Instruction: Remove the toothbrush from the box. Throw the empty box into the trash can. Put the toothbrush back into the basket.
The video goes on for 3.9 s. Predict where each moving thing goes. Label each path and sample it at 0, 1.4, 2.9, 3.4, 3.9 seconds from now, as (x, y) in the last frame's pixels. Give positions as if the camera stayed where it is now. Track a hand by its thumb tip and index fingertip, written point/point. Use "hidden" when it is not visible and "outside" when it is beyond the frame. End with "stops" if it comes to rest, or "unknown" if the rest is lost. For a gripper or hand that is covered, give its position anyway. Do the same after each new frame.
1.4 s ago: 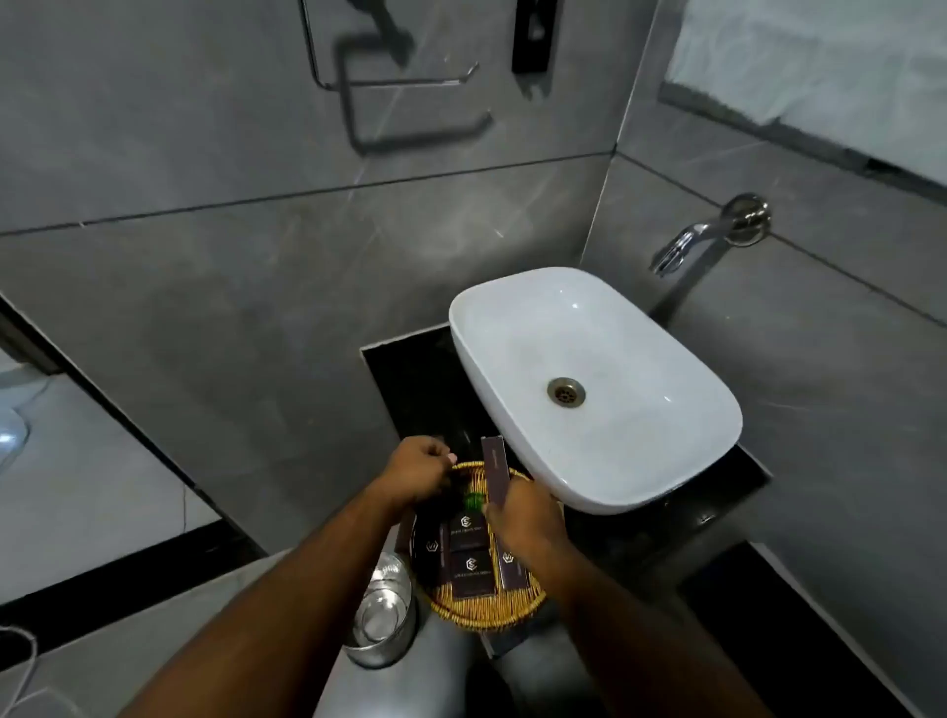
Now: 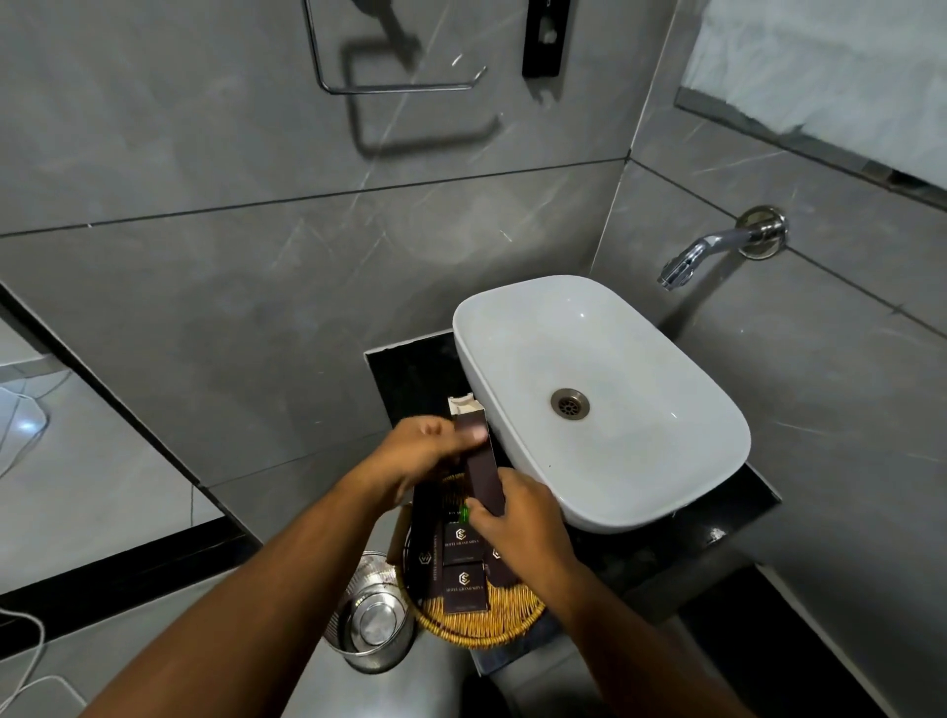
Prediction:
long dark brown toothbrush box: (479, 460) (448, 455) (353, 513) (327, 530) (292, 552)
white toothbrush with small toothpaste tube: hidden hidden (485, 450) (469, 459) (454, 467)
left hand: (485, 429)/(469, 450) (462, 463)/(450, 457) (349, 514)/(345, 493) unknown
right hand: (468, 496)/(482, 483) (495, 462)/(477, 461) (510, 437)/(509, 445) unknown

